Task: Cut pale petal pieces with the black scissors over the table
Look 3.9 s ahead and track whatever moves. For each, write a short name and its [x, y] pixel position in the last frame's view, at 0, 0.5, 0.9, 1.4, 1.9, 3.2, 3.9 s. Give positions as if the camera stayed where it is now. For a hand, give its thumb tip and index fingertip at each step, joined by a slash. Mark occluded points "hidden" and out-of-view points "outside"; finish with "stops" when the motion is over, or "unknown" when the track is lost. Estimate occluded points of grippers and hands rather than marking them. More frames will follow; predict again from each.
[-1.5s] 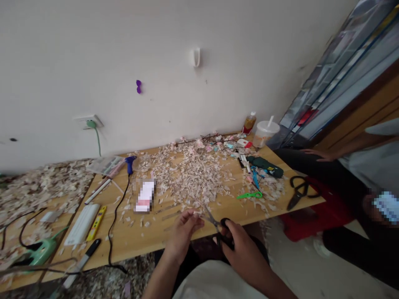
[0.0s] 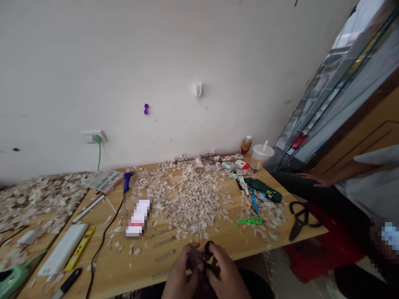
black-handled scissors: [205, 257] [216, 249] [216, 241] [212, 260] [216, 255] [214, 265] [219, 265]
pale petal piece: [199, 266] [206, 253] [193, 238] [196, 240] [189, 233] [196, 238] [197, 242]
left hand: [203, 266]/[200, 247] [203, 251]/[204, 254] [193, 240]/[190, 239] [197, 240]/[194, 237] [190, 236]/[185, 234] [200, 246]/[191, 238] [199, 244]/[193, 238]
right hand: [210, 269]/[202, 252] [205, 251]/[207, 244] [216, 255]/[214, 245] [216, 275]/[211, 265] [219, 268]/[213, 259] [216, 280]/[215, 280] [222, 279]/[217, 272]

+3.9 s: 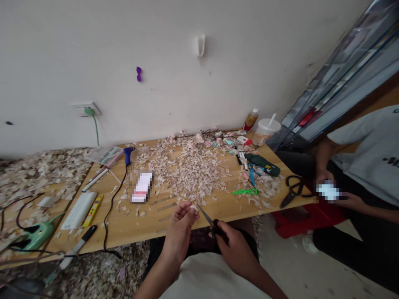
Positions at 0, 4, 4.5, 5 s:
pale petal piece: [193, 207] [173, 172] [168, 173] [169, 171]
left hand: [194, 208]/[190, 204] [172, 170]/[170, 169] stops

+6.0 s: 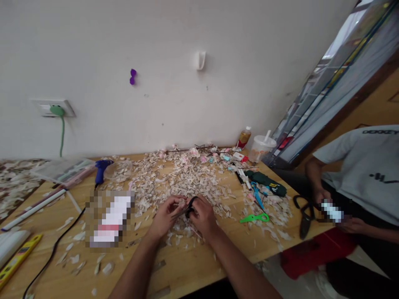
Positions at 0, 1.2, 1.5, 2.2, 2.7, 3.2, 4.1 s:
black-handled scissors: [187, 208] [250, 217] [243, 210] [239, 207] [246, 209] [206, 191] [198, 180]
pale petal piece: [182, 202] hidden hidden hidden hidden hidden [188, 184]
left hand: [185, 206]/[183, 206] [191, 207]/[194, 197] [188, 213]/[185, 211] [220, 278]/[219, 259] [203, 298]/[220, 281] [186, 194]/[184, 195] [188, 184]/[189, 189]
right hand: [194, 211]/[186, 206] [244, 213]/[244, 211] [239, 212]/[236, 209] [238, 213]/[235, 209] [242, 212]/[239, 210] [202, 195]/[201, 192] [191, 186]/[192, 182]

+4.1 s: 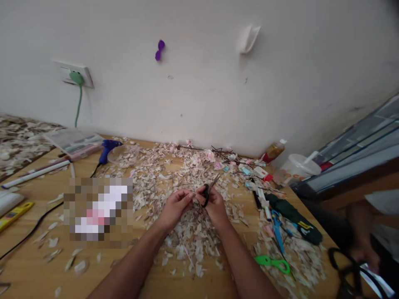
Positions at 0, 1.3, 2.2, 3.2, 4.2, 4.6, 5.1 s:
black-handled scissors: [208, 191] [194, 202] stops
pale petal piece: [194, 194] [177, 188] stops
left hand: [194, 195]/[194, 199] [176, 185]/[174, 183] [178, 188]/[175, 183] [179, 188]/[176, 184] [180, 188]/[178, 184] [179, 188]/[178, 187] [181, 189]/[180, 187]
right hand: [197, 197]/[200, 192] [193, 208]/[193, 203] [194, 209]/[192, 202] [194, 208]/[190, 203] stops

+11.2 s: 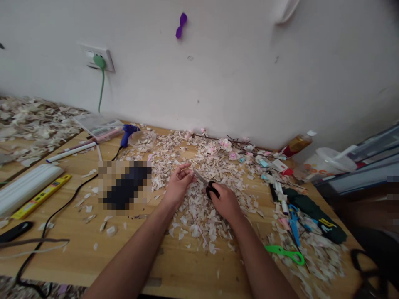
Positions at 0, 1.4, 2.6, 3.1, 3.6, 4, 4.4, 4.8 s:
black-handled scissors: [209, 186] [225, 188] [217, 186] [215, 184] [212, 183] [202, 189] stops
pale petal piece: [191, 170] hidden [206, 181] [208, 182] [196, 178] [189, 173] stops
left hand: [195, 173]/[190, 165] [205, 187]/[208, 198] [206, 181]/[206, 184] [208, 185]/[208, 185] [198, 175]/[195, 178] [189, 171]/[188, 174] [194, 174]/[193, 177] [194, 174]/[193, 176]
right hand: [211, 191]/[209, 189] [211, 192]/[213, 186] [210, 186]/[211, 180] [211, 185]/[211, 181] [208, 188]/[209, 184] [203, 196]/[203, 193] [205, 194]/[205, 191] [205, 193]/[203, 189]

